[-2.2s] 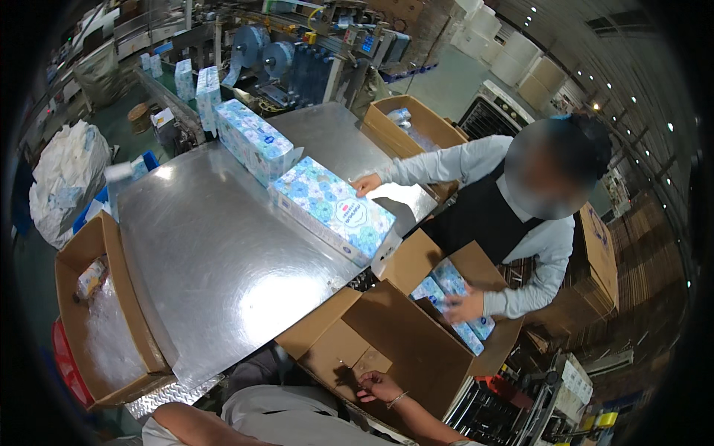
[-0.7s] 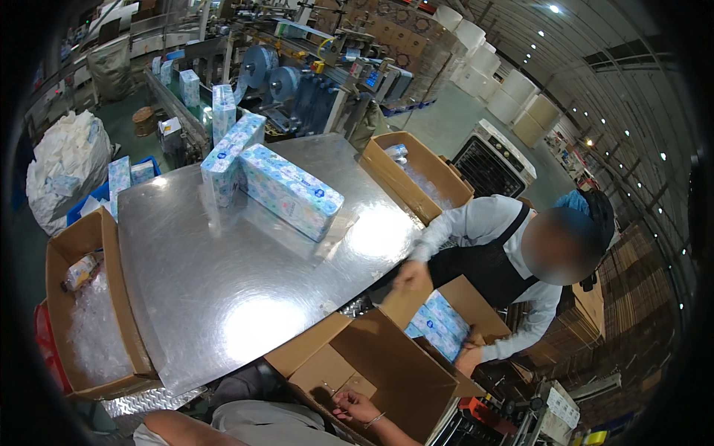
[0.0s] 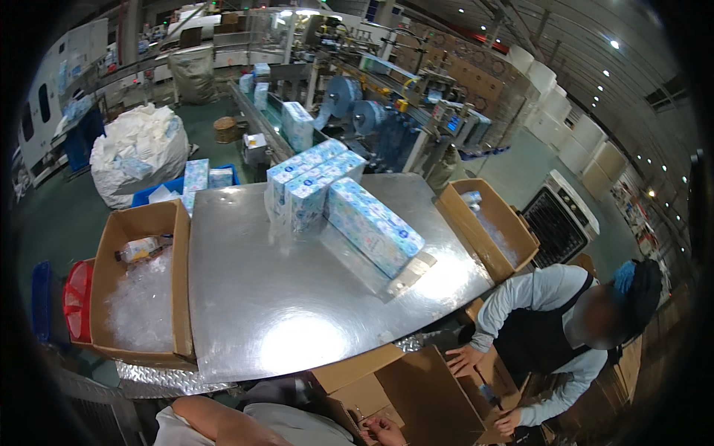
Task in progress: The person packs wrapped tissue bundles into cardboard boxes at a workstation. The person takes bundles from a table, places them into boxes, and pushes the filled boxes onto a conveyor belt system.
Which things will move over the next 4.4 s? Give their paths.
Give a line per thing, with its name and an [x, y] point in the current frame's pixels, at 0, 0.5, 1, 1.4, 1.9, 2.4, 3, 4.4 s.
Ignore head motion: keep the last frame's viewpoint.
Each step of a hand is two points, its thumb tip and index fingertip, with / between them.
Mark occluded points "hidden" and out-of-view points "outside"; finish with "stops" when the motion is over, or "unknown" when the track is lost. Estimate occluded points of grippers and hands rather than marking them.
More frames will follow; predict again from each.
brown cardboard box: [399, 404] [393, 392] [400, 387] [398, 386] [389, 385] stops
three blue tissue bundles: [335, 201] [335, 201] [335, 201] [335, 201] [335, 201] [335, 210] [320, 287] [395, 435]
right hand: [369, 421]/[366, 421] [370, 422]/[366, 424] [369, 426]/[366, 419] [345, 423]/[344, 409] [358, 329]/[368, 314] [378, 247]/[410, 227] [352, 280]/[364, 278] [390, 444]/[403, 433]

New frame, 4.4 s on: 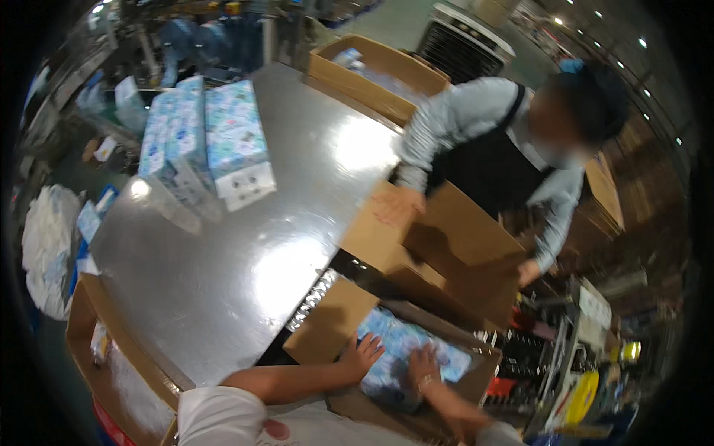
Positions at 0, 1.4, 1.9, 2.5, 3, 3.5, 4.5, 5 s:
brown cardboard box: [402, 362] [402, 362] [402, 362] [402, 362] [402, 362] [393, 361] [371, 358] [383, 356]
three blue tissue bundles: [407, 357] [333, 316] hidden hidden hidden hidden hidden hidden
two blue tissue bundles: [212, 139] [267, 276] [391, 360] [369, 361] stops
blue tissue bundle: hidden [95, 102] [95, 102] [95, 102] [95, 102] [124, 103] [262, 166] [421, 343]
left hand: [367, 366]/[380, 347] [212, 280]/[209, 272] [321, 390]/[328, 391] [130, 320]/[126, 318] [171, 374]/[169, 376] [162, 372]/[163, 378] [302, 322]/[303, 324] [347, 332]/[358, 318]
right hand: [409, 364]/[414, 346] [248, 248]/[257, 240] [438, 364]/[429, 326] [264, 279]/[263, 262] [155, 192]/[157, 184] [159, 121]/[163, 97] [305, 219]/[326, 159] [413, 358]/[437, 331]

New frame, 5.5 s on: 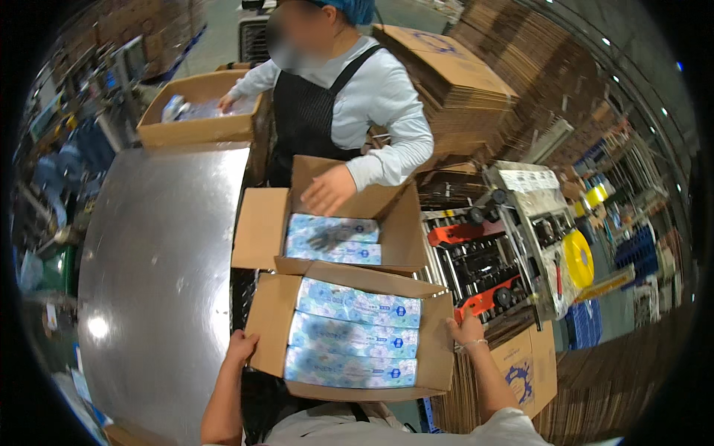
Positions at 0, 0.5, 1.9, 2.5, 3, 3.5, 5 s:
brown cardboard box: [351, 334] [357, 334] [492, 262] [505, 267] hidden hidden hidden
brown cardboard box: [519, 377] [519, 377] [537, 365] [571, 381] [609, 398] [499, 393] [413, 340]
left hand: [254, 333]/[249, 337] [321, 351]/[310, 310] [444, 250]/[434, 236] [376, 358]/[378, 354] [442, 338]/[448, 283] [320, 391]/[316, 374] [357, 340]/[325, 318]
right hand: [445, 323]/[456, 313] [404, 279]/[417, 269] [467, 362]/[479, 350] [561, 390]/[565, 386] unknown

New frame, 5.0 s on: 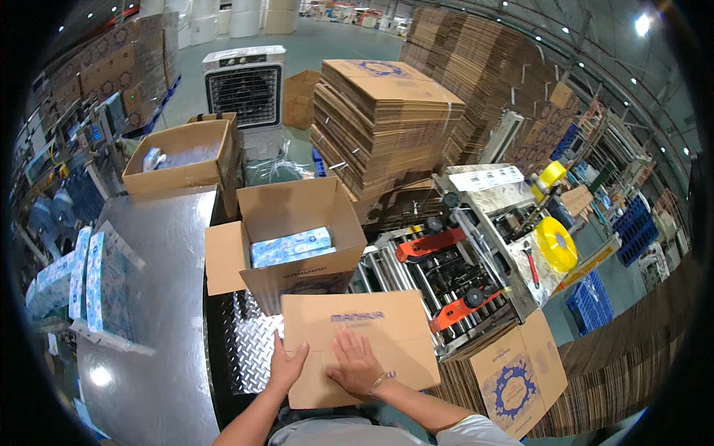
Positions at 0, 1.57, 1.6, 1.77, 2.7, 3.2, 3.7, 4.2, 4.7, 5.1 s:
brown cardboard box: [357, 346] [304, 349] [290, 349] [250, 365] stops
three blue tissue bundles: [89, 284] [89, 284] [89, 284] [89, 284] [104, 304] [142, 366] [184, 328] [295, 361] [326, 348] [309, 362]
left hand: [305, 349]/[279, 332] [255, 365]/[247, 358] [238, 355]/[233, 350] [142, 316]/[134, 309] [104, 340]/[103, 335] [152, 404]/[160, 400] [218, 445]/[223, 421] [309, 372]/[269, 343] [290, 326]/[278, 327] [283, 356]/[279, 359]
right hand: [333, 362]/[341, 336] [383, 337]/[382, 330] [370, 338]/[372, 332] [344, 334]/[350, 319] [132, 283]/[140, 288] [139, 326]/[151, 334] [244, 342]/[202, 275] [308, 347]/[305, 340] [315, 327]/[322, 324] [310, 352]/[313, 345]

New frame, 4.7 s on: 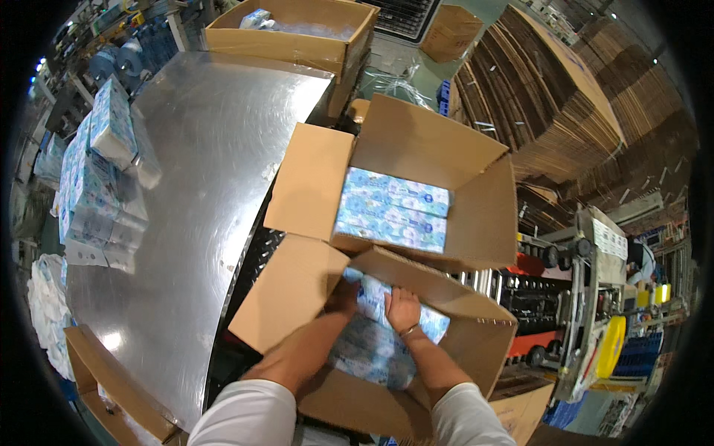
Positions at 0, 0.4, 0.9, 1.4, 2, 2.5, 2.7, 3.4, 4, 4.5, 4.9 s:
three blue tissue bundles: [385, 329] [352, 331] [316, 319] [316, 319] [316, 319] [316, 319] [316, 319] [316, 319] [316, 319] [316, 319] hidden
blue tissue bundle: [98, 195] [98, 195] [88, 164] [124, 235] [220, 295] [308, 367] [306, 371] hidden hidden [211, 388] hidden
two blue tissue bundles: [73, 184] [73, 184] [73, 184] [73, 184] [73, 184] [73, 184] [73, 184] [89, 201] [102, 296] [119, 302] [268, 373]
small clear plastic piece: hidden hidden hidden hidden [129, 416] [226, 350] [267, 379] hidden hidden hidden hidden
left hand: [357, 284]/[340, 275] [330, 315]/[322, 312] [128, 390]/[126, 393] [149, 400]/[155, 406] [120, 416]/[122, 411] [209, 366]/[219, 356] [250, 364]/[256, 347] [85, 264]/[64, 228] [106, 334]/[95, 305] [71, 297]/[84, 284] [180, 352]/[167, 321]
right hand: [384, 296]/[393, 295] [358, 316]/[365, 308] [92, 223]/[86, 214] [125, 271]/[113, 223] [292, 394]/[306, 281] [318, 382]/[306, 358] [318, 393]/[311, 363] [94, 176]/[93, 145] [136, 267]/[128, 211] [125, 295]/[155, 249] [353, 380]/[379, 357]

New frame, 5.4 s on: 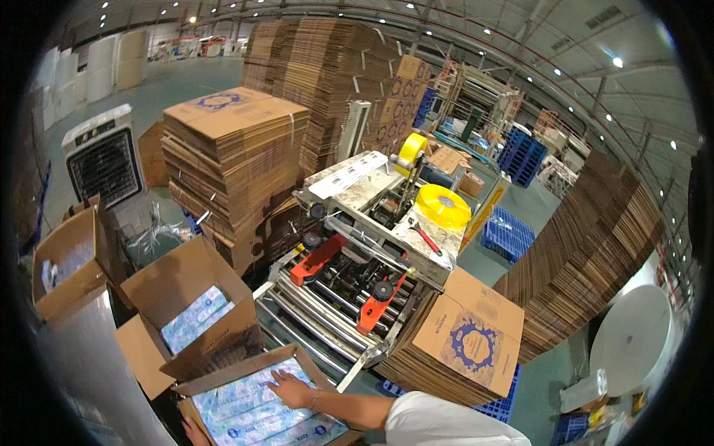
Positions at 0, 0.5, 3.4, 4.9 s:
brown cardboard box: [473, 332] [473, 332] [428, 364] [318, 404]
two blue tissue bundles: [262, 410] [277, 408] hidden hidden
left hand: [186, 415]/[178, 407] outside [215, 390]/[206, 370] outside
right hand: [284, 395]/[269, 372] [286, 414]/[287, 394] [557, 291]/[543, 307] [333, 416]/[324, 400]

